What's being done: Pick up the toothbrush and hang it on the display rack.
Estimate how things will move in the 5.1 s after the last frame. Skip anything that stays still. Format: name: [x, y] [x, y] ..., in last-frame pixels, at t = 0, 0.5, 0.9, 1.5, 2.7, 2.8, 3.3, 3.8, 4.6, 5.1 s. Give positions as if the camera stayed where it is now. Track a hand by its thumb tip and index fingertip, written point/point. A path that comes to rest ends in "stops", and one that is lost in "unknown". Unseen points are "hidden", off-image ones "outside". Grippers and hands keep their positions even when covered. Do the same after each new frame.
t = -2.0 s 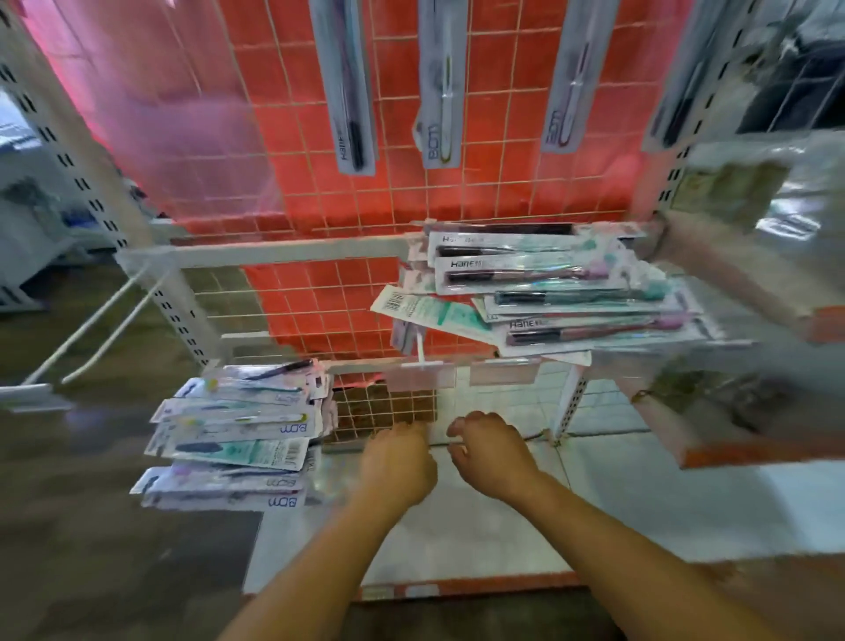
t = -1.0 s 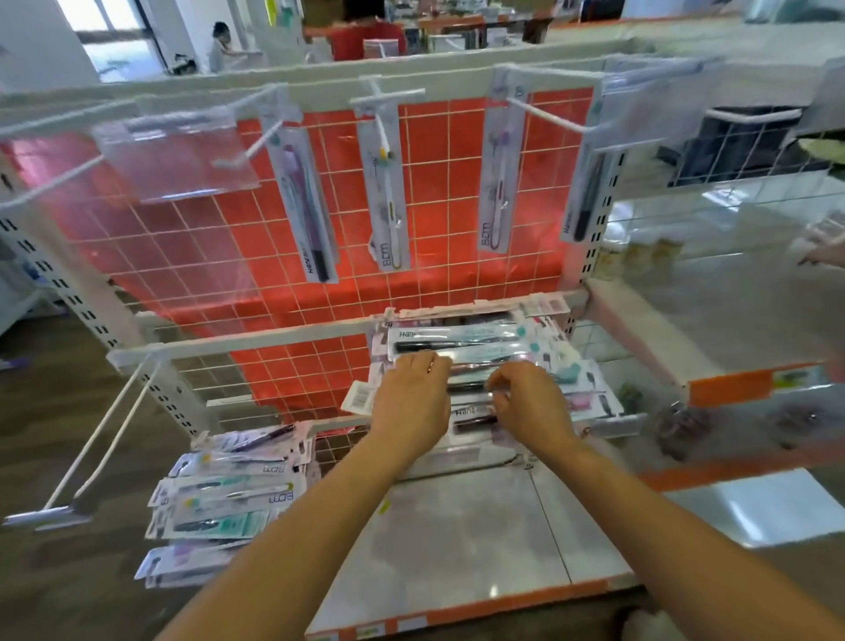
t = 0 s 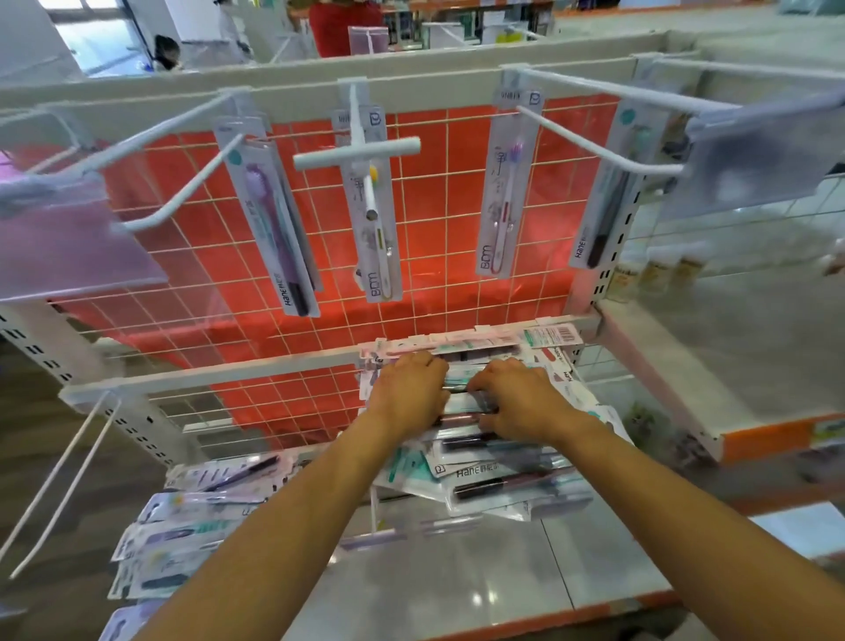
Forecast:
teal toothbrush pack: [462, 377] [460, 371] [449, 356] [420, 330] [396, 352] [397, 351] [441, 337] [464, 339] [392, 370] [447, 365]
pink toothbrush pack: [462, 403] [462, 395] [462, 368] [446, 339] [438, 358] [440, 355] [488, 342] [523, 341] [382, 387] [416, 384]
left hand: [444, 386]/[440, 373] [433, 368]/[435, 372] [451, 366]/[421, 356] [411, 353]/[397, 353] [420, 387]/[412, 358] [424, 387]/[417, 359] [475, 377]/[467, 345] [478, 350]/[487, 339] [364, 374]/[386, 360] [410, 371]/[426, 359]
right hand: [475, 417]/[464, 389] [484, 400]/[466, 372] [470, 362]/[460, 346] [433, 331]/[499, 294] [430, 349]/[437, 324] [435, 347]/[442, 318] [484, 349]/[497, 305] [521, 347]/[527, 323] [381, 377]/[372, 354] [444, 355]/[457, 340]

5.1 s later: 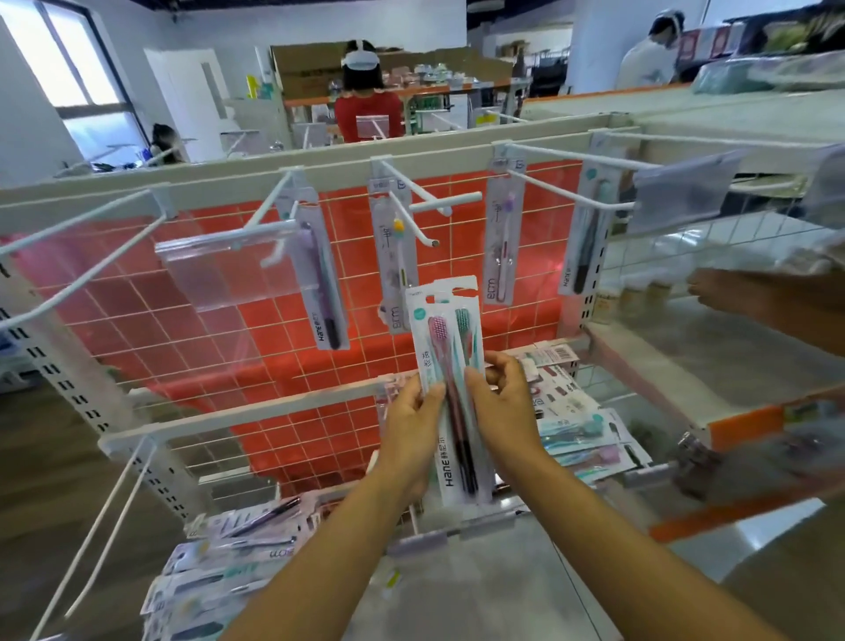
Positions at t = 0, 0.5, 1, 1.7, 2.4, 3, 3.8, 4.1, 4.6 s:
teal toothbrush pack: [469, 377] [570, 343] [637, 305] [684, 313] [775, 282] [777, 272] [710, 268] [660, 248] [600, 223]
pink toothbrush pack: [445, 394] [534, 358] [596, 325] [630, 333] [685, 316] [698, 309] [661, 304] [630, 309] [588, 311]
left hand: [441, 380]/[453, 370] [527, 351]/[545, 349] [593, 316]/[604, 315] [626, 325]/[642, 309] [681, 309]/[699, 296] [692, 307]/[706, 292] [654, 304]/[667, 291] [623, 305]/[641, 293] [583, 308]/[593, 301]
right hand: [469, 363]/[478, 351] [561, 318]/[560, 326] [627, 284]/[626, 296] [674, 291]/[672, 299] [753, 272]/[765, 279] [758, 270]/[764, 271] [697, 259]/[708, 270] [655, 237]/[660, 252] [607, 221]/[599, 233]

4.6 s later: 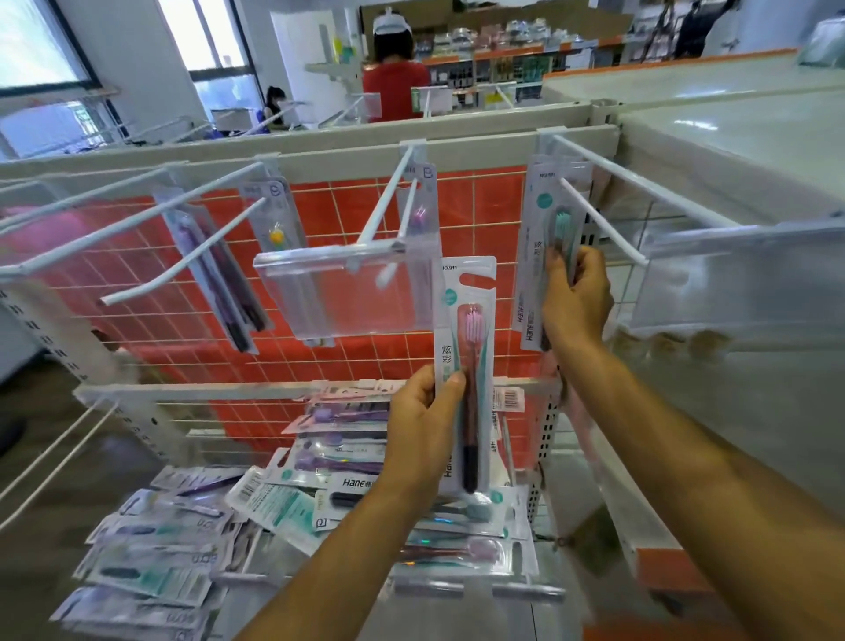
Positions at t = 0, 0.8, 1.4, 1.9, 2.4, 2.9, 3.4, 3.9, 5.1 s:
teal toothbrush pack: [551, 254] [540, 270] stops
pink toothbrush pack: [466, 377] [432, 397] [326, 436] [206, 459] [168, 409] [88, 408] [9, 423] outside outside
left hand: [461, 371]/[477, 365] [425, 390]/[442, 390] [305, 424]/[319, 409] [186, 470]/[183, 463] [195, 461]/[112, 409] [118, 457]/[32, 413] outside outside outside
right hand: [562, 252]/[552, 266] [536, 345]/[534, 351] [345, 394]/[323, 413] [207, 441]/[194, 456] [166, 403]/[148, 417] [67, 414]/[48, 428] outside outside outside

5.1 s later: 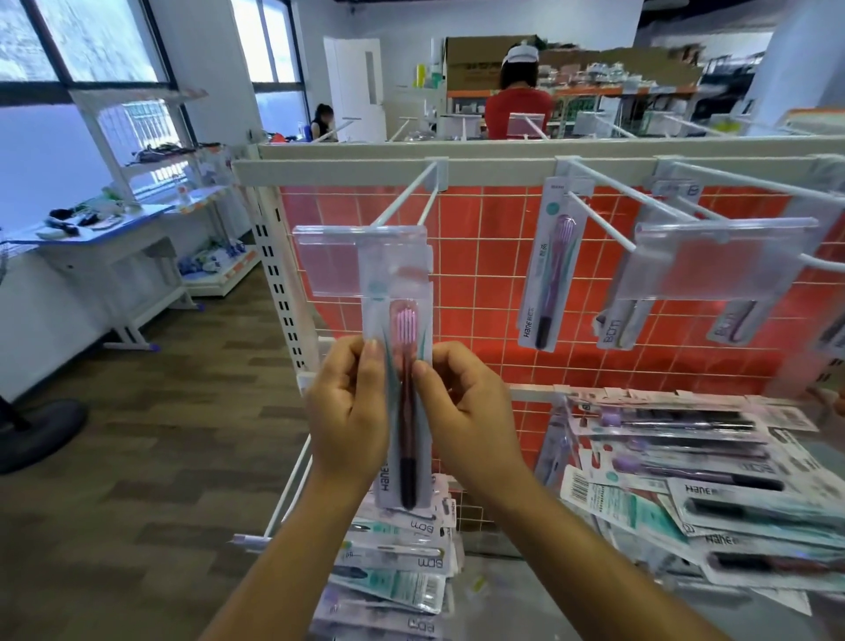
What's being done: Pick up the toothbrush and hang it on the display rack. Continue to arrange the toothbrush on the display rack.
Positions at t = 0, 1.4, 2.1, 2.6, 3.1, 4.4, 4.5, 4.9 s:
pink toothbrush pack: [400, 377] hidden [435, 266] stops
teal toothbrush pack: [776, 515] [776, 515] [776, 515] [776, 515] [776, 515] [776, 515] [776, 515] [781, 533]
right hand: [410, 360]/[403, 378] [466, 361]/[458, 358] [494, 394]/[483, 391] [579, 429]/[571, 417] [657, 451]/[647, 432] [832, 539]/[797, 501] [831, 535]/[800, 501] [816, 527]/[797, 503]

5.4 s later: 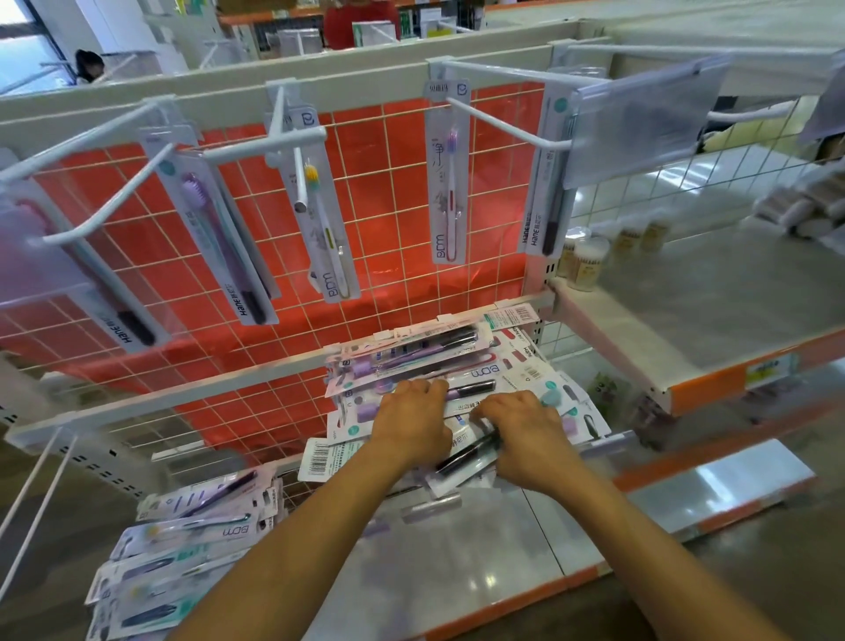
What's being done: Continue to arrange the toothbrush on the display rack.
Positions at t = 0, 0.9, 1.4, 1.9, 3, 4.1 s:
teal toothbrush pack: [491, 439] [481, 384] [407, 360] [385, 368] [327, 347] [227, 394]
purple toothbrush pack: [429, 399] [429, 399] [429, 399] [411, 410] [400, 376] [260, 396]
left hand: [443, 421]/[443, 381] [452, 379]/[461, 366] [386, 372]/[385, 355] [360, 385]/[363, 363] [313, 384]/[311, 374] [261, 428]/[218, 404]
right hand: [493, 446]/[468, 407] [478, 436]/[451, 376] [439, 411]/[426, 382] [427, 409]/[413, 390] [389, 386]/[382, 368] [272, 392]/[243, 386]

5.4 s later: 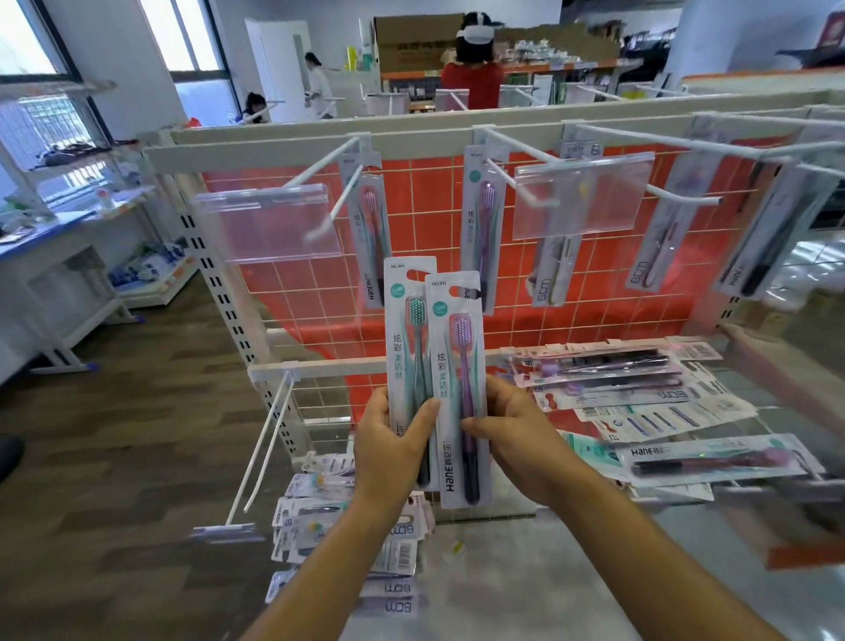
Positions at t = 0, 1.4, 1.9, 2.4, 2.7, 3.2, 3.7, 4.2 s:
teal toothbrush pack: [411, 373] [446, 335] [442, 336] [434, 315] [424, 315] [436, 338] [465, 362] [546, 367]
purple toothbrush pack: [459, 390] [535, 325] [515, 284] [490, 227] [482, 228] [489, 231] stops
left hand: [439, 396]/[421, 389] [451, 367]/[449, 359] [448, 361]/[447, 355] [438, 330]/[435, 337] [427, 336]/[425, 337] [427, 351]/[442, 360] [454, 373]/[473, 376] [543, 380]/[553, 377]
right hand: [456, 421]/[441, 381] [535, 319]/[510, 316] [511, 285]/[497, 295] [492, 224]/[485, 241] [477, 244]/[470, 270] [494, 330]/[479, 351] [479, 358]/[459, 359] [562, 365]/[540, 360]

